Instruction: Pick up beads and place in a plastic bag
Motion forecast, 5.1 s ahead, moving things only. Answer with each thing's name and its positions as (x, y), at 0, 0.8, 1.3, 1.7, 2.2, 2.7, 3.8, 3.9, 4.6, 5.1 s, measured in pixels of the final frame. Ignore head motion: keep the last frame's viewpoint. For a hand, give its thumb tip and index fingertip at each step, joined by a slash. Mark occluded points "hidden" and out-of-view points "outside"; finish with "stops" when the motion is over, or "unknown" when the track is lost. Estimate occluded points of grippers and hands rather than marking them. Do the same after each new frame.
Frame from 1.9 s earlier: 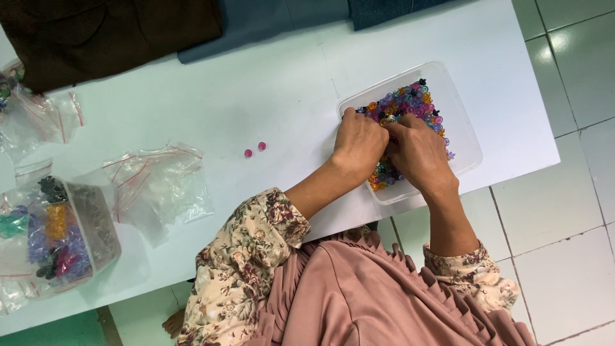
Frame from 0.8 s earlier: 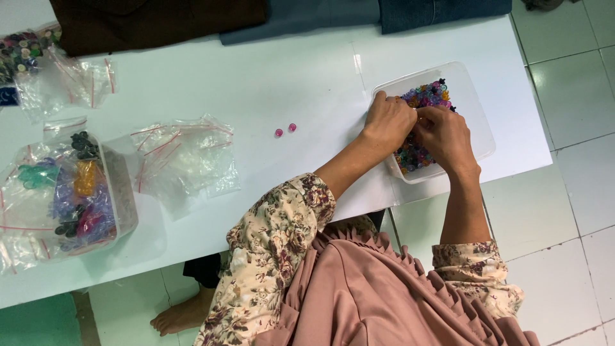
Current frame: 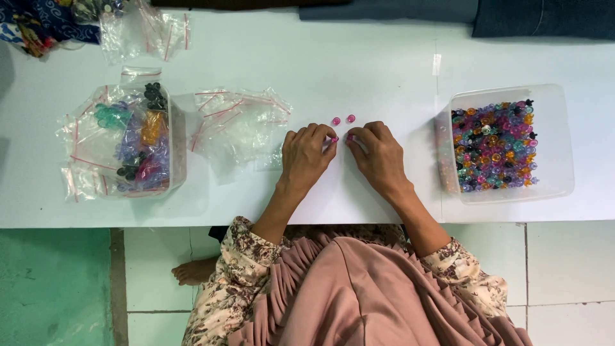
pink bead: hidden hidden hidden hidden (375, 146) (337, 158) stops
pink bead: hidden hidden hidden hidden (423, 149) (349, 156) stops
left hand: (335, 142)/(332, 136) (454, 157)/(458, 149) (462, 158)/(462, 161) (468, 144)/(470, 147) (377, 153)/(377, 140) (338, 162)/(335, 153) (481, 136)/(482, 138) (485, 133)/(486, 136) (487, 133)/(491, 123) (345, 172)/(342, 165)
right hand: (353, 141)/(351, 134) (478, 146)/(479, 140) (478, 170)/(472, 163) (476, 161)/(479, 154) (426, 151)/(431, 141) (355, 157)/(354, 151) (491, 165)/(490, 158) (488, 165)/(491, 158) (496, 155)/(502, 147) (386, 182)/(388, 172)

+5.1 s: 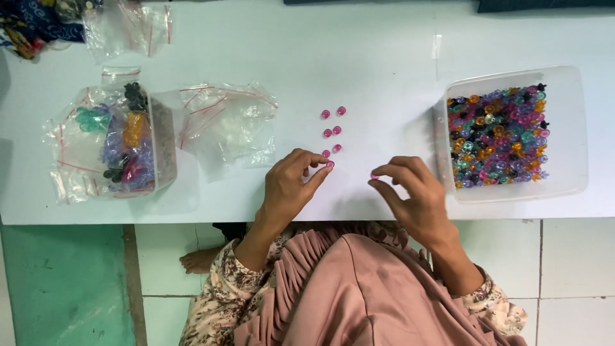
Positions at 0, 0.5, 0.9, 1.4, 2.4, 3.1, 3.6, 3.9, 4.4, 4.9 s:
pink bead: (374, 177) (343, 167) stops
pink bead: hidden hidden hidden hidden hidden (350, 181) (337, 181) stops
small clear zip bag: hidden hidden hidden hidden hidden (263, 150) (263, 150) (263, 150) (263, 150) (285, 160)
left hand: (329, 170)/(326, 162) (326, 176)/(323, 167) (382, 158)/(381, 150) (486, 131)/(479, 141) (497, 114)/(495, 126) (313, 188)/(310, 188) (316, 190)/(311, 187) (267, 184)/(261, 184) (204, 184)/(198, 183) (230, 194)/(229, 193)
right hand: (372, 180)/(373, 171) (346, 171)/(343, 162) (403, 174)/(403, 165) (513, 159)/(508, 148) (503, 146)/(510, 143) (351, 185)/(350, 177) (340, 182)/(342, 174) (302, 169)/(300, 162) (245, 188)/(237, 181) (275, 176)/(273, 168)

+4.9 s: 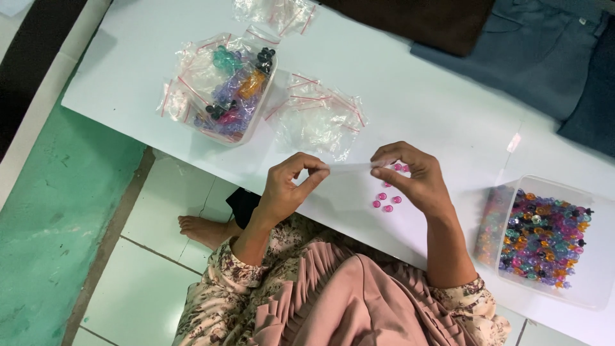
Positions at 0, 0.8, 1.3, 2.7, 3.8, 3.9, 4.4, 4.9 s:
small clear zip bag: (348, 170) (402, 131) (396, 133) (393, 138) (396, 144) stops
left hand: (326, 172)/(326, 170) (411, 134)/(409, 131) (413, 147)/(417, 110) (409, 147)/(414, 110) (408, 157)/(415, 118) stops
right hand: (370, 175)/(373, 167) (424, 142)/(436, 128) (407, 140)/(412, 141) (411, 148)/(413, 141) (425, 138)/(431, 124) (430, 141)/(435, 128) (401, 167)/(404, 157) (403, 165)/(404, 158)

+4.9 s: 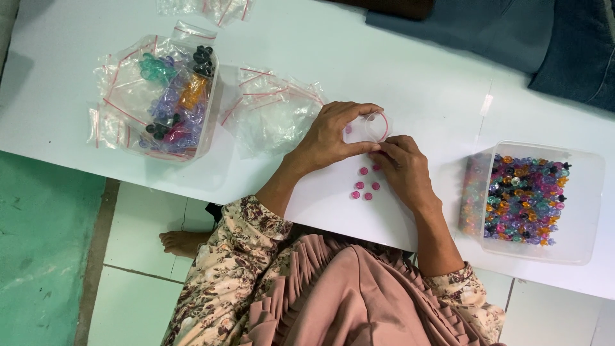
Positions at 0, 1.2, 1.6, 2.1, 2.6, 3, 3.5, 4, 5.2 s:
pink bead: (363, 171) (363, 171) (363, 171) (372, 163) (402, 120) (406, 127) hidden hidden hidden
small clear zip bag: (365, 128) (366, 130) (367, 130) (367, 130) (365, 128) (366, 128) (364, 117) (363, 119) (375, 136)
left hand: (377, 150)/(379, 109) (379, 153)/(380, 112) (379, 153)/(381, 111) (378, 153)/(380, 111) (377, 148)/(378, 108) (378, 148)/(380, 109) (373, 138)/(373, 100) (373, 139)/(373, 101) (390, 155)/(392, 117)
right hand: (376, 154)/(377, 147) (398, 139)/(400, 126) (370, 175)/(369, 164) (375, 168)/(372, 158) (402, 122)/(404, 111) (400, 130)/(400, 116) (396, 161)/(391, 148) (361, 187)/(352, 179) (401, 139)/(402, 128)

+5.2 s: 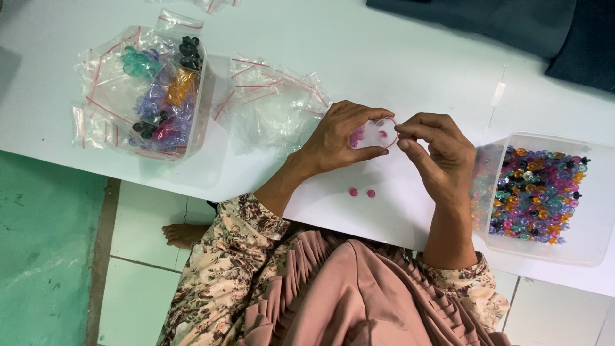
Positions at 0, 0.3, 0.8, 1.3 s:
pink bead: (371, 193) (371, 193) (390, 157) (418, 106)
small clear zip bag: (373, 134) (364, 118) stops
left hand: (389, 153)/(391, 113) (378, 141)/(376, 96) (378, 143)/(376, 98) (374, 137)/(373, 96)
right hand: (400, 138)/(401, 126) (397, 155)/(401, 144) (348, 198)/(346, 189) (417, 109)/(419, 92)

